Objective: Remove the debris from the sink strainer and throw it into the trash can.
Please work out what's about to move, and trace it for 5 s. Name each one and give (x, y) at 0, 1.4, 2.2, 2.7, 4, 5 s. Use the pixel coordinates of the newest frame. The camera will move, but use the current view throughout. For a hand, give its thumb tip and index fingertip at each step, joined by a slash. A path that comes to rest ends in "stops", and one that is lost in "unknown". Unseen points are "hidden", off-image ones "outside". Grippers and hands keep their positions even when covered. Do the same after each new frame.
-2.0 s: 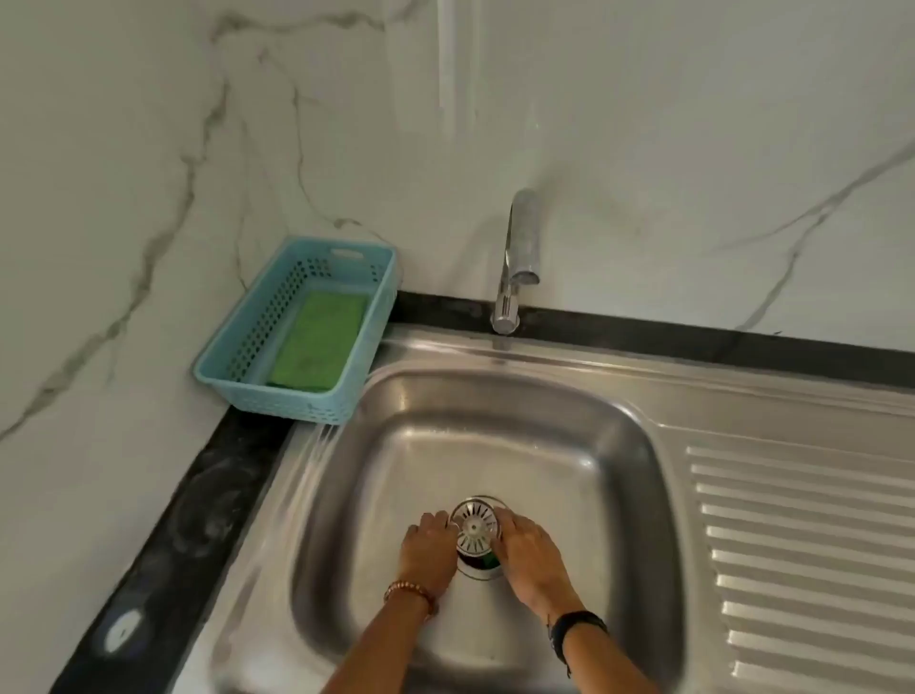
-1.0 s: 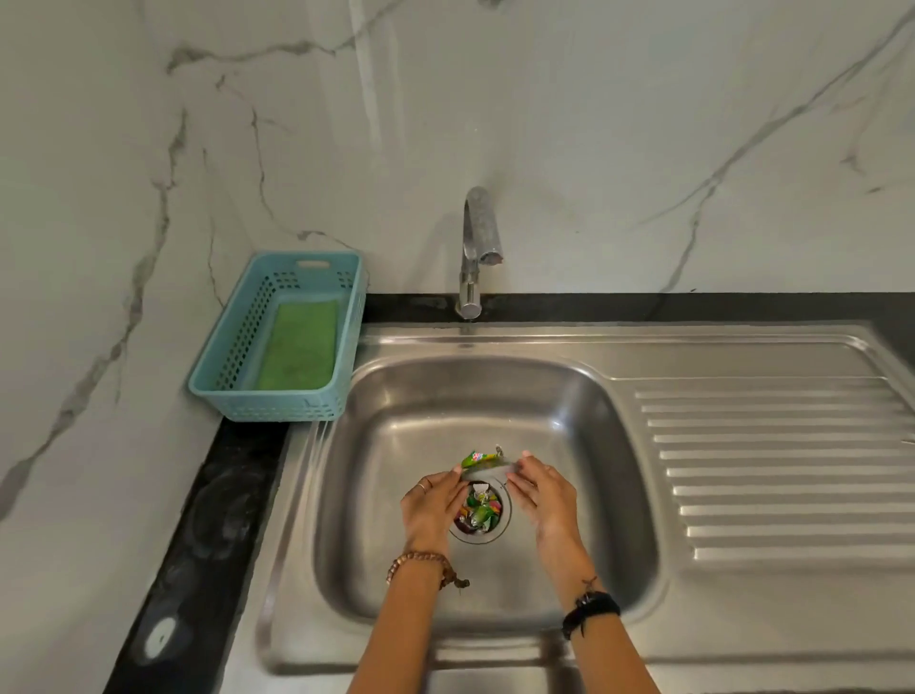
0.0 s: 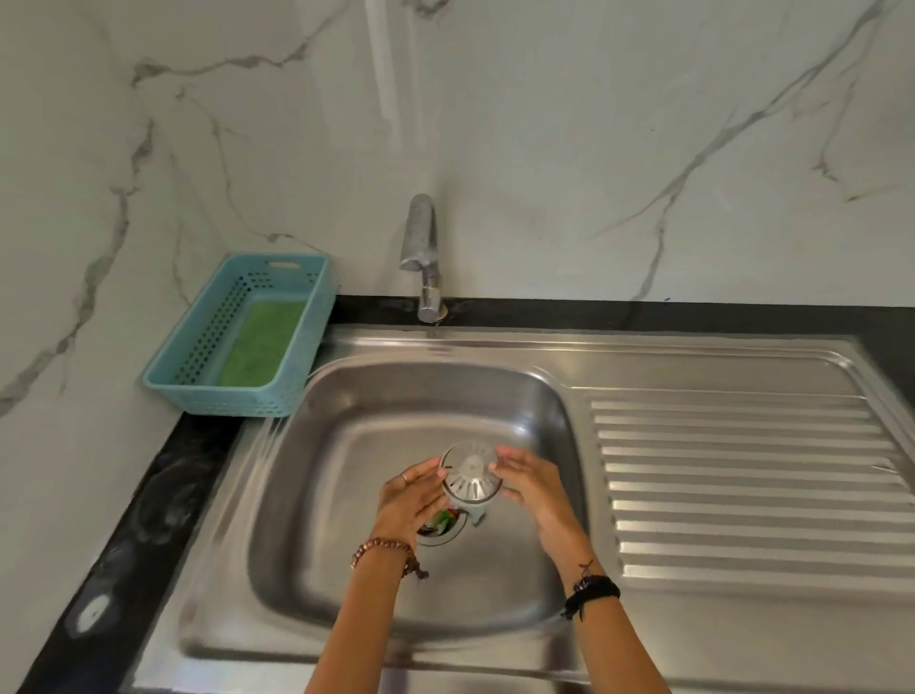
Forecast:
round steel sink strainer: (469, 472) (625, 422) stops
long green wrapper: hidden (466, 483) (466, 464) (468, 479) outside hidden
silver foil wrapper scrap: hidden hidden (439, 492) (436, 485) outside outside
left hand: (445, 477)/(444, 464) (442, 496)/(447, 490) (427, 503)/(428, 499) (415, 479)/(419, 489) outside outside
right hand: (488, 468)/(490, 451) (483, 466)/(477, 461) (470, 475)/(475, 478) (470, 482)/(468, 486) outside outside

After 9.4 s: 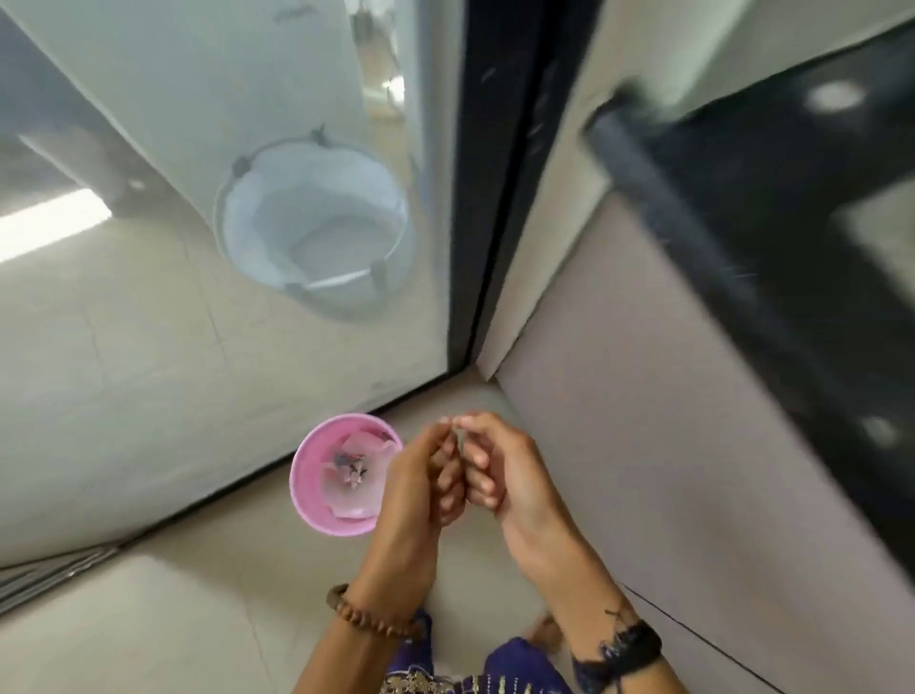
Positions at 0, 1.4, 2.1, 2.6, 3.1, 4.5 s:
small silvery white scrap: hidden hidden outside outside outside (329, 496)
small green and yellow wrapper scrap: hidden outside outside outside outside (347, 475)
left hand: (451, 421)/(469, 472) outside outside outside outside (320, 507)/(325, 494)
right hand: (457, 426)/(464, 449) outside outside outside outside (347, 467)/(351, 461)

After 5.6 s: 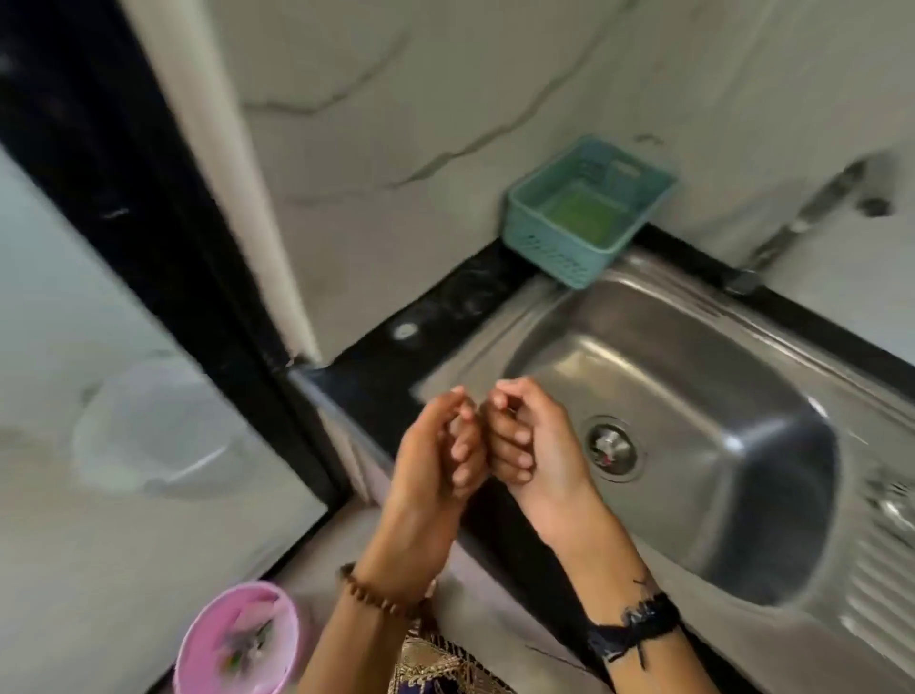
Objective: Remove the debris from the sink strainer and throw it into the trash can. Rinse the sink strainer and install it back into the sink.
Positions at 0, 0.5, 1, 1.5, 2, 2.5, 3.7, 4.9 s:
white and green wrapper scrap: (608, 440) (608, 440) (622, 421) (641, 395) (260, 535) (166, 685) hidden hidden
small pink and white scrap: hidden (627, 439) (644, 425) (663, 410) (272, 516) hidden hidden hidden
left hand: (469, 391)/(465, 433) (622, 401)/(620, 407) (604, 441)/(606, 436) (622, 401)/(626, 401) (261, 551)/(246, 540) outside (459, 435)/(483, 495) (894, 494)/outside
right hand: (496, 383)/(506, 410) (648, 423)/(641, 433) (628, 449)/(628, 445) (661, 404)/(663, 410) (268, 506)/(274, 516) (187, 661)/(178, 671) (493, 418)/(517, 458) (884, 501)/outside

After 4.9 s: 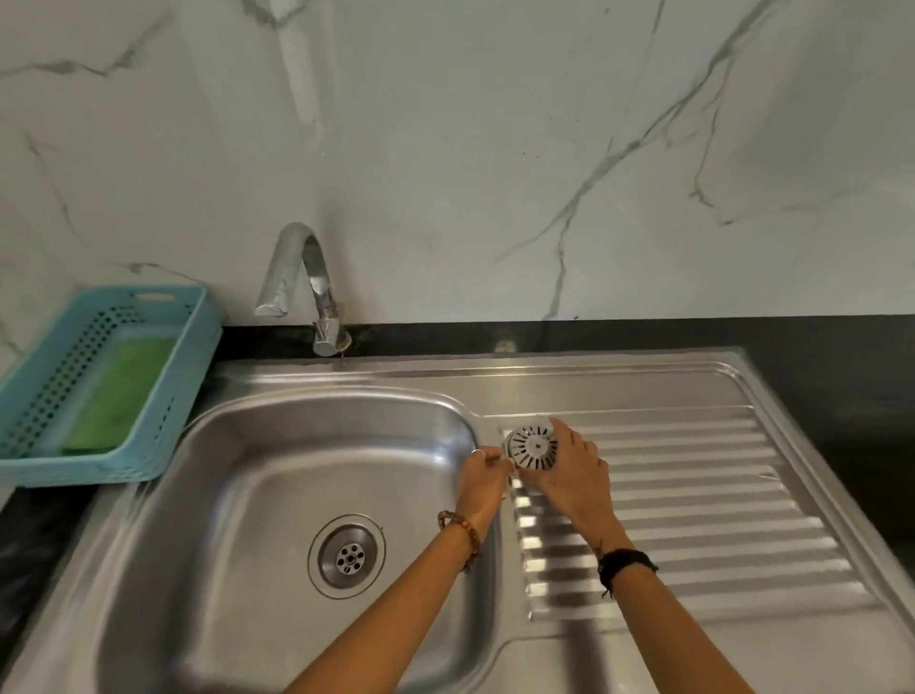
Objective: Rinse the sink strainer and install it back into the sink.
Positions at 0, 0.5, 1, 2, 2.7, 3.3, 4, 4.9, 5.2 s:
round steel sink strainer: (532, 448) (422, 454) (314, 439) (313, 434) (327, 451) (313, 445) (327, 488) (350, 548) (349, 550)
chrome faucet handle: (327, 338) (327, 338) (316, 331) (311, 338) (311, 338) (308, 337) (323, 339) stops
left hand: (509, 467)/(514, 465) (407, 455)/(409, 449) (289, 437)/(294, 429) (276, 454)/(277, 441) (306, 467)/(296, 465) (299, 450)/(288, 453) (299, 497)/(287, 495) (322, 549)/(311, 531) (323, 549)/(308, 516)
right hand: (515, 467)/(552, 418) (414, 441)/(442, 380) (322, 374)/(306, 320) (322, 441)/(326, 422) (343, 454)/(336, 440) (278, 327)/(278, 344) (341, 478)/(333, 472) (376, 523)/(371, 527) (371, 530)/(366, 527)

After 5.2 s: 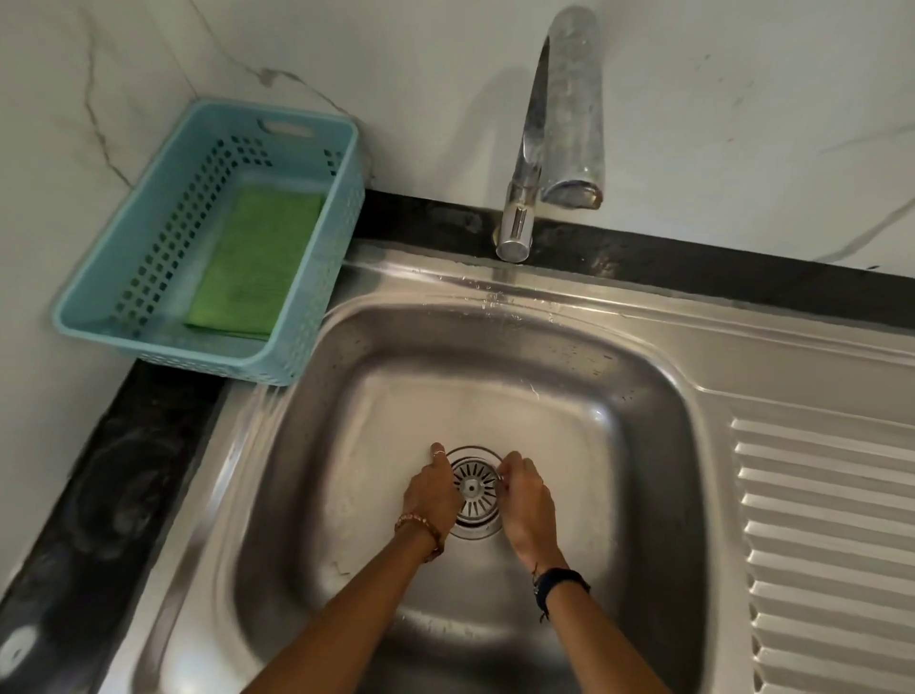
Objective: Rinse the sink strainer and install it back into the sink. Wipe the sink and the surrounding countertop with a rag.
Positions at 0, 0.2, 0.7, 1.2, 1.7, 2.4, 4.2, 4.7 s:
round steel sink strainer: (475, 489) (472, 492) (462, 511) stops
green rag: (256, 260) (256, 260) (256, 260) (256, 260) (254, 231) (302, 237) (420, 429) hidden
left hand: (447, 481)/(430, 438) (438, 479)/(431, 442) (461, 475)/(462, 477) (278, 381)/(282, 334) (252, 332)/(139, 243) (255, 325)/(214, 275) (454, 465)/(445, 450) (473, 459)/(467, 426)
right hand: (505, 477)/(499, 471) (499, 476)/(498, 471) (480, 462)/(489, 480) (298, 361)/(292, 352) (184, 274)/(250, 250) (357, 340)/(333, 227) (471, 425)/(418, 437) unknown

